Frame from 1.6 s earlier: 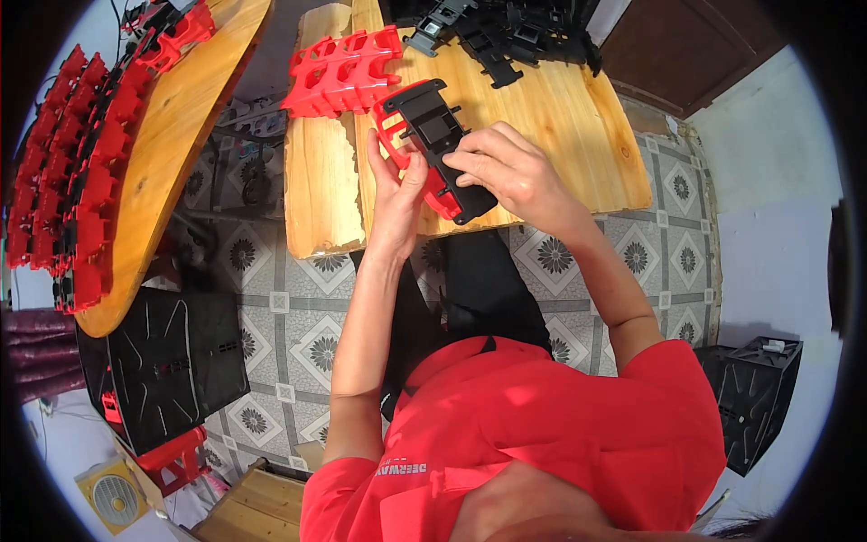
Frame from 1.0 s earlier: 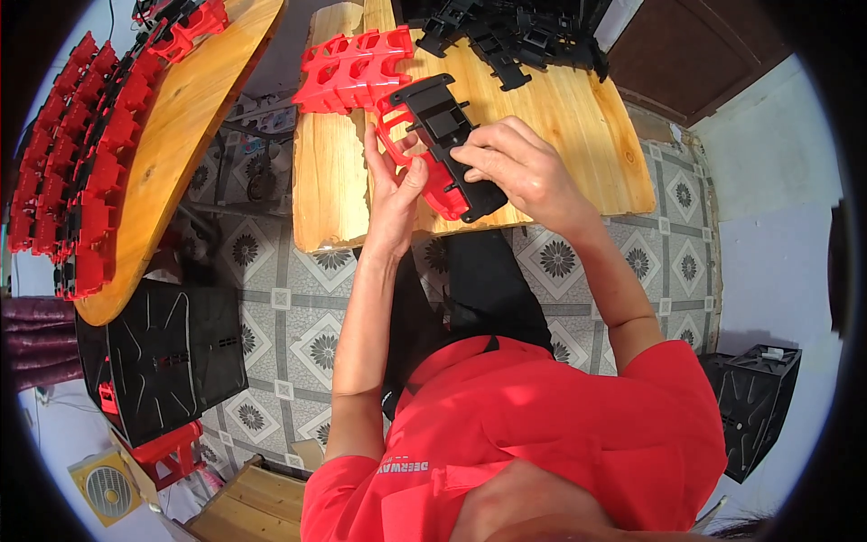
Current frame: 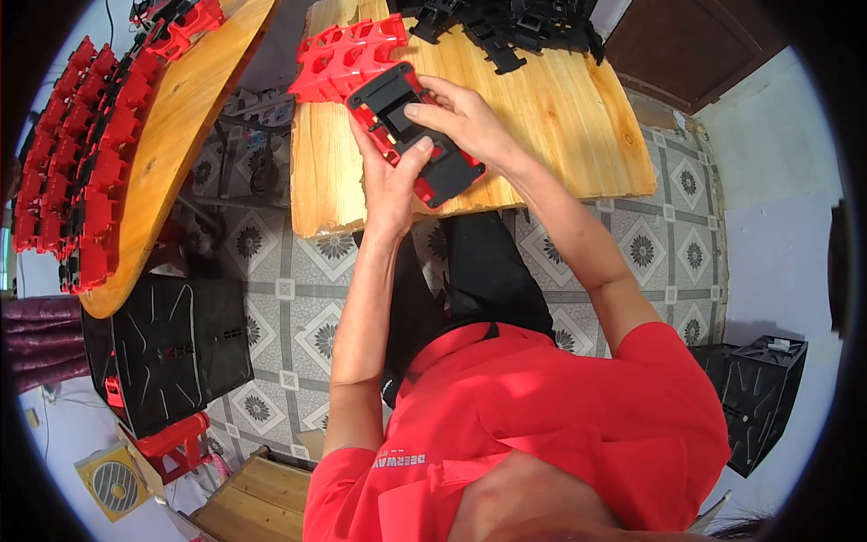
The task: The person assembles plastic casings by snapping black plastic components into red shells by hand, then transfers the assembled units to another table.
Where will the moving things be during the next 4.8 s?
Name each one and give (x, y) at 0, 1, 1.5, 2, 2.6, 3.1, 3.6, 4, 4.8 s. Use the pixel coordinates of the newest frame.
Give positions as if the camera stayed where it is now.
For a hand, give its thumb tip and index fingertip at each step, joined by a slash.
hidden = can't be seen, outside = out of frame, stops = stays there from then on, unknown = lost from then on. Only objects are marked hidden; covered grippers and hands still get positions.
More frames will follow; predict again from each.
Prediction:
red plastic shell: (404, 149) (198, 36) (173, 58) (173, 58) (173, 58) (173, 58) (173, 58) hidden hidden
black plastic base plate: (413, 135) (177, 23) (161, 36) (161, 36) (161, 36) hidden hidden hidden hidden
red plastic shell: (381, 49) (381, 49) (441, 73) (406, 145) (368, 203) (380, 179) (385, 200) (369, 195) (169, 91)
black plastic base plate: hidden hidden hidden (449, 12) (474, 99) (456, 108) (394, 166) (370, 177) (143, 83)
left hand: (423, 140)/(358, 103) (161, 30)/(153, 79) (374, 75)/(359, 56) (362, 152)/(379, 129) (327, 218)/(338, 189) (357, 196)/(334, 172) (369, 196)/(350, 161) (362, 182)/(319, 159) (116, 95)/(120, 131)
right hand: (408, 106)/(403, 78) (437, 113)/(440, 93) (459, 112)/(456, 95) (427, 17)/(430, 4) (507, 100)/(505, 79) (483, 122)/(480, 105) (427, 192)/(431, 168) (415, 199)/(407, 150) (398, 137)/(403, 103)

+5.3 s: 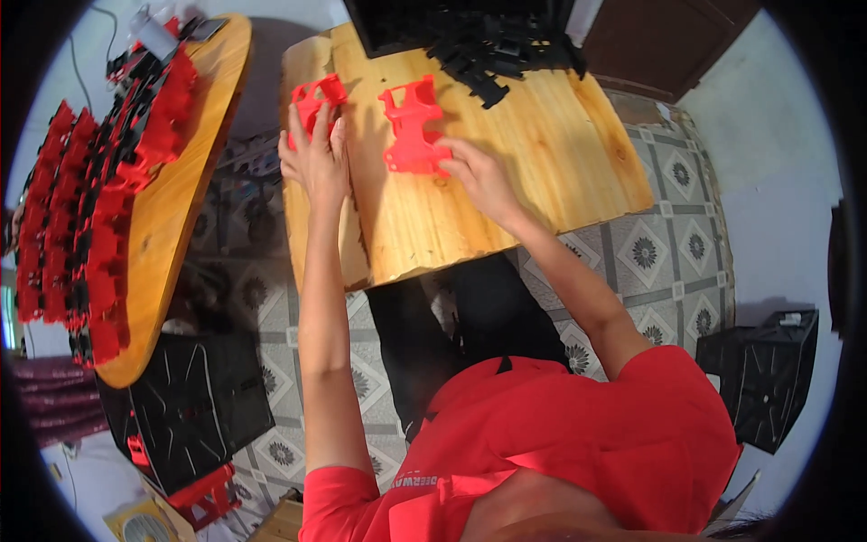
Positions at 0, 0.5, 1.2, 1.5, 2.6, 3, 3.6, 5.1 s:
red plastic shell: (413, 129) (404, 189) (398, 224) (400, 220) (132, 216) stops
black plastic base plate: hidden (493, 78) (408, 213) (407, 210) (113, 195) stops
red plastic shell: (314, 108) (314, 108) (314, 108) (314, 108) (328, 102) (339, 176) (347, 245) (352, 241)
black plastic base plate: hidden hidden hidden hidden hidden hidden (455, 121) (354, 229)
left hand: (343, 128)/(322, 109) (385, 207)/(371, 174) (402, 236)/(366, 179) (399, 218)/(343, 187) (170, 179)/(134, 213) (329, 183)/(311, 165) (313, 245)/(318, 221) (352, 239)/(299, 226)
right hand: (439, 164)/(436, 147) (475, 83)/(467, 65) (445, 235)/(429, 213) (431, 209)/(427, 157) (306, 152)/(308, 129) (428, 97)/(424, 73) (488, 136)/(483, 117) (393, 245)/(391, 199)

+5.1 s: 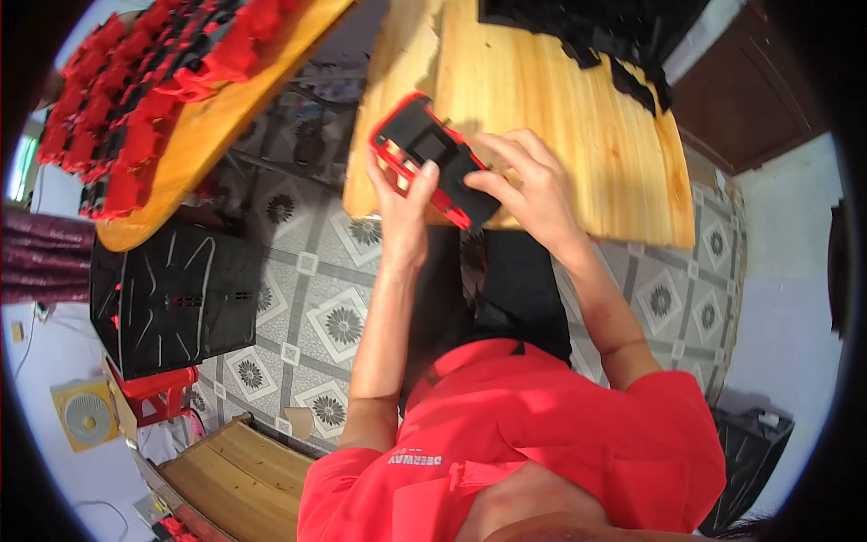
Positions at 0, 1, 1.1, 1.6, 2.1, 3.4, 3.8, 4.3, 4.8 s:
red plastic shell: (427, 173) (216, 103) (173, 133) hidden hidden hidden hidden hidden hidden
black plastic base plate: (438, 160) (190, 87) (141, 122) hidden hidden hidden hidden hidden hidden
pile of black plastic plates: hidden hidden hidden (585, 7) (570, 9) (606, 42) (577, 63) (557, 95) (557, 95)
left hand: (436, 166)/(381, 142) (169, 75)/(191, 68) (117, 127)/(138, 157) (440, 170)/(394, 135) (468, 182)/(435, 143) (551, 1)/outside (554, 67)/(562, 45) unknown
right hand: (473, 185)/(486, 144) (497, 166)/(493, 144) (492, 146)/(495, 121) outside (588, 4)/outside outside (587, 29)/(600, 17) unknown

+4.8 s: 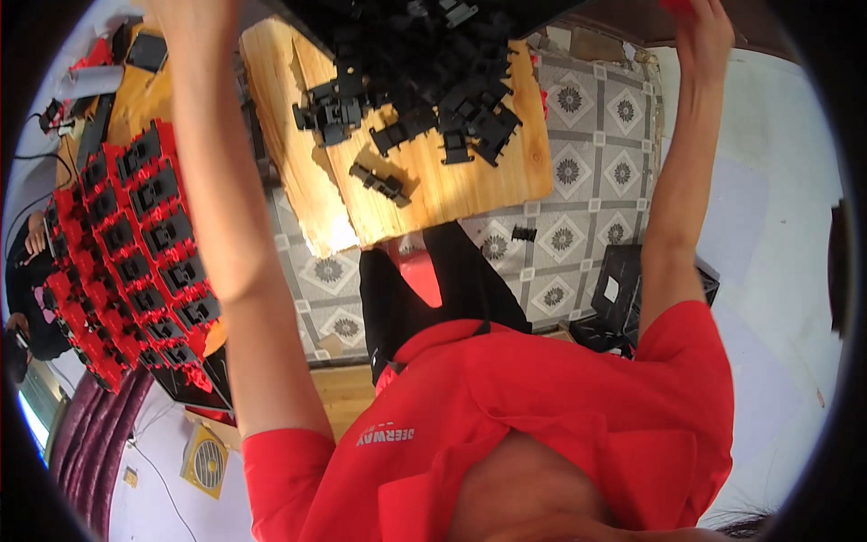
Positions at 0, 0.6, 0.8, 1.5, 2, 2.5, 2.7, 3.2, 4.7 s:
row of nested red shells: (677, 7) (419, 222) (414, 192) (419, 176) (407, 197) stops
red plastic shell: hidden hidden hidden (514, 185) (440, 219) (391, 223) (394, 230) (384, 243) (296, 43)
black plastic base plate: hidden hidden hidden hidden hidden (446, 209) (408, 259) (390, 260) (287, 35)
right hand: outside (501, 246)/(505, 235) (496, 218)/(500, 209) (510, 200)/(506, 197) (488, 206)/(487, 192) (461, 213)/(456, 208) (427, 267)/(423, 269) (415, 275)/(409, 272) (507, 216)/(508, 206)

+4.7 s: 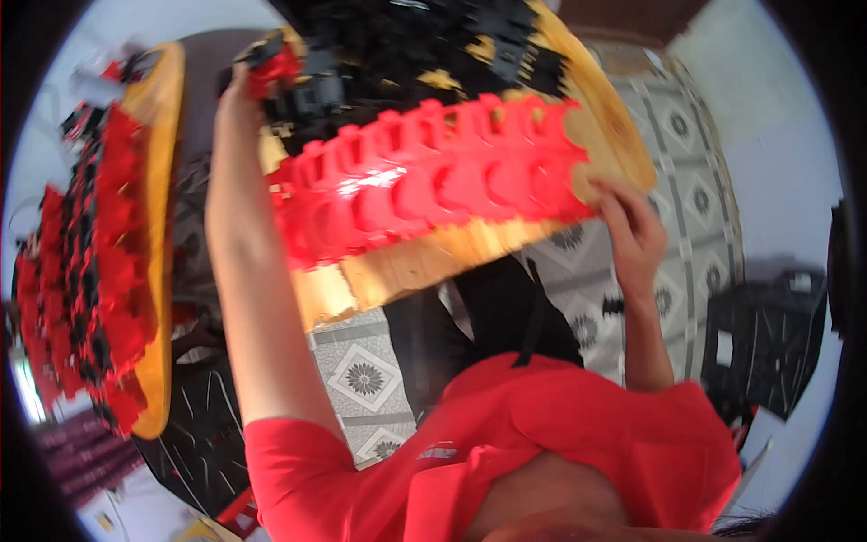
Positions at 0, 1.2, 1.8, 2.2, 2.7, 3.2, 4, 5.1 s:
red plastic shell: (275, 68) (255, 85) stops
black plastic base plate: (260, 53) (237, 75) stops
red plastic shell: (562, 156) (542, 219) (481, 234) (461, 284) (369, 297) (237, 194) (239, 133) (246, 141)
black plastic base plate: hidden (531, 69) (507, 210) (466, 242) (363, 253) (216, 162) (218, 110) (229, 121)
red plastic shell: hidden hidden hidden hidden hidden hidden (519, 184) (448, 275)
left hand: (229, 68)/(247, 64) (477, 224)/(459, 173) (430, 221)/(409, 183) (428, 252)/(373, 176) (325, 266)/(286, 231) (184, 201)/(203, 170) (191, 121)/(216, 129) (386, 293)/(387, 211)
right hand: (603, 197)/(599, 178) (544, 54)/(534, 40) (554, 233)/(566, 208) (518, 273)/(533, 239) (445, 251)/(413, 187) (294, 151)/(270, 121) (492, 86)/(487, 35) (471, 62)/(464, 46)

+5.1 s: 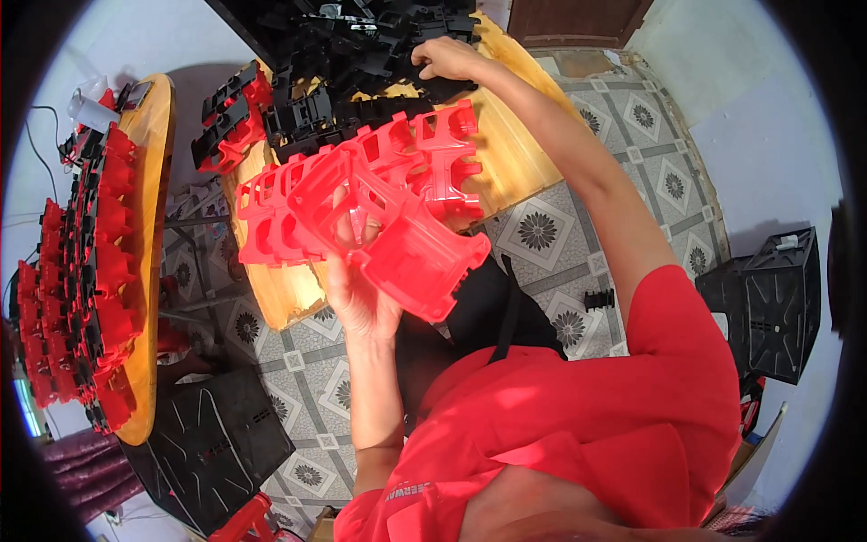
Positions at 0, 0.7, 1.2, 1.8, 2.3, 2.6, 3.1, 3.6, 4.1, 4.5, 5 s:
row of nested red shells: (359, 179) (359, 179) (359, 179) (359, 179) (359, 179) (359, 179) (363, 184) (375, 191) (359, 190) stops
red plastic shell: (389, 233) (334, 219) (335, 187) (340, 223) (344, 224) (331, 265) (251, 313) (260, 157) (246, 170) stops
black plastic base plate: hidden (436, 72) (347, 80) (311, 210) (309, 226) (309, 264) (221, 317) (238, 152) (226, 160) stops
red plastic shell: (454, 160) (454, 160) (454, 160) (454, 160) (454, 160) (454, 160) (450, 167) (470, 162) (483, 151) (447, 204) (379, 227)
black plastic base plate: hidden hidden hidden hidden (449, 78) (449, 78) (449, 78) (449, 78) (449, 78) (449, 78) (472, 91)
left hand: (336, 250)/(343, 192) (290, 243)/(300, 201) (300, 214)/(290, 200) (314, 218)/(293, 193) (315, 222)/(275, 199) (315, 251)/(281, 230) (210, 324)/(214, 299) (225, 151)/(239, 168) (456, 216)/(450, 160) (444, 208)/(384, 170) (324, 256)/(339, 200)
right hand: (424, 73)/(418, 60) (423, 65)/(414, 65) (380, 71)/(388, 70) (362, 197)/(383, 165) (359, 218)/(372, 186) (380, 257)/(354, 199) (316, 257)/(271, 240) (394, 259)/(350, 231) (505, 194)/(508, 175) (529, 173)/(509, 169) (464, 67)/(450, 57)

